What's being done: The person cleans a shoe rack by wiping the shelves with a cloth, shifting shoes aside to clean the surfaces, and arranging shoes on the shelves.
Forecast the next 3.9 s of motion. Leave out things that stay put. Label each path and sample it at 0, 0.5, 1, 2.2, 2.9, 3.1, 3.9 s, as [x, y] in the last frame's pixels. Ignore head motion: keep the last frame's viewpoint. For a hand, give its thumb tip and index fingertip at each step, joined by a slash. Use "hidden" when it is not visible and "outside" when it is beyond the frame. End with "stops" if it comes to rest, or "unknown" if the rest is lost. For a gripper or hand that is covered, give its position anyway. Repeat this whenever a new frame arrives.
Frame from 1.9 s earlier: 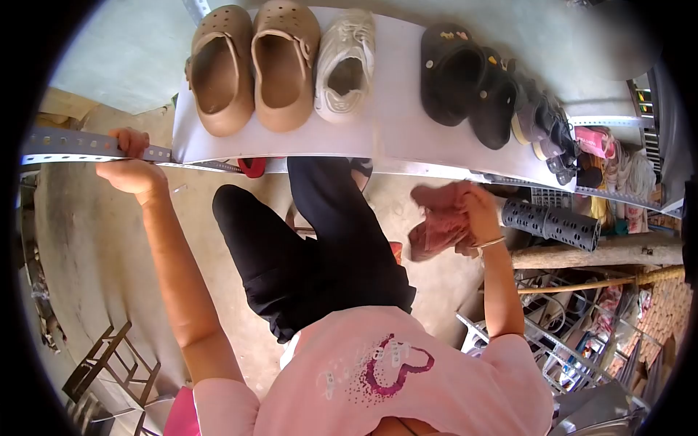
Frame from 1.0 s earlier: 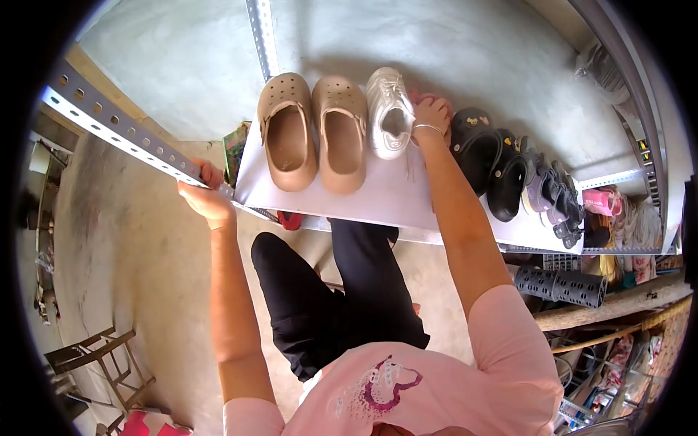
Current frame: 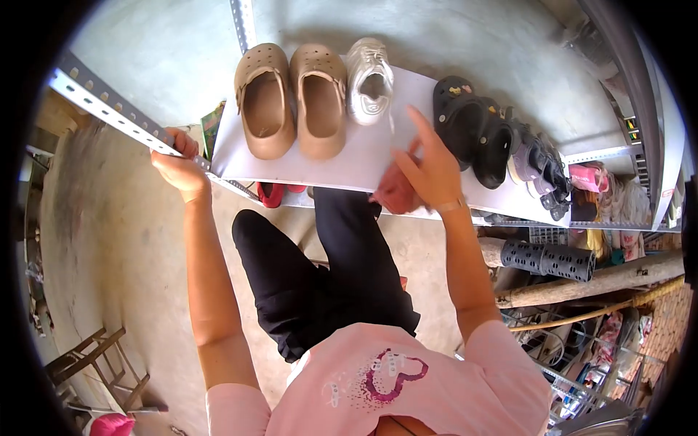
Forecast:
pink cleaning cloth: [399, 187] [409, 194] [426, 187] [365, 160] [353, 177] [337, 173] [356, 69]
white sneaker: [370, 81] [423, 116] [403, 120] stops
tan clog: [320, 101] [320, 101] [320, 101] [320, 101] [320, 101] [308, 95] [264, 111]
right hand: [401, 153]/[412, 117] [423, 157]/[436, 146] [455, 142]/[466, 133] [374, 197]/[371, 173] [362, 128]/[370, 112] [319, 115]/[337, 100] [346, 95]/[345, 77]

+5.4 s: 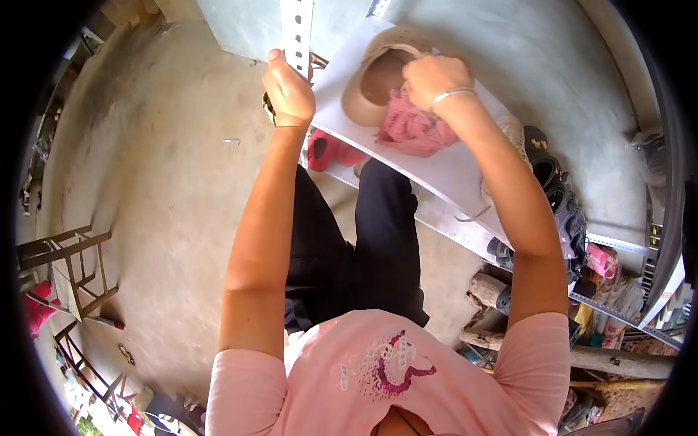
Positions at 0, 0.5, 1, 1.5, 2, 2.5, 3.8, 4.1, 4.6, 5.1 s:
pink cleaning cloth: [414, 125] [469, 166] [458, 135] [456, 133] [342, 115] [406, 44] [377, 22] [341, 60] [451, 192] [486, 275]
tan clog: [382, 76] [434, 113] [433, 81] [431, 100] stops
left hand: [272, 54]/[302, 67] [271, 51]/[307, 68] [272, 51]/[306, 68] [272, 53]/[303, 68] [278, 56]/[298, 69] [275, 55]/[301, 67] [274, 58]/[306, 69] [274, 55]/[303, 68] [269, 52]/[307, 65] [361, 109]/[343, 89]
right hand: [418, 81]/[417, 81] [472, 122]/[461, 113] [465, 90]/[460, 85] [478, 114]/[481, 99] [354, 146]/[354, 113] [423, 15]/outside [382, 47]/[370, 34] [348, 118]/[330, 99] [474, 229]/[470, 219] [500, 297]/[498, 293]

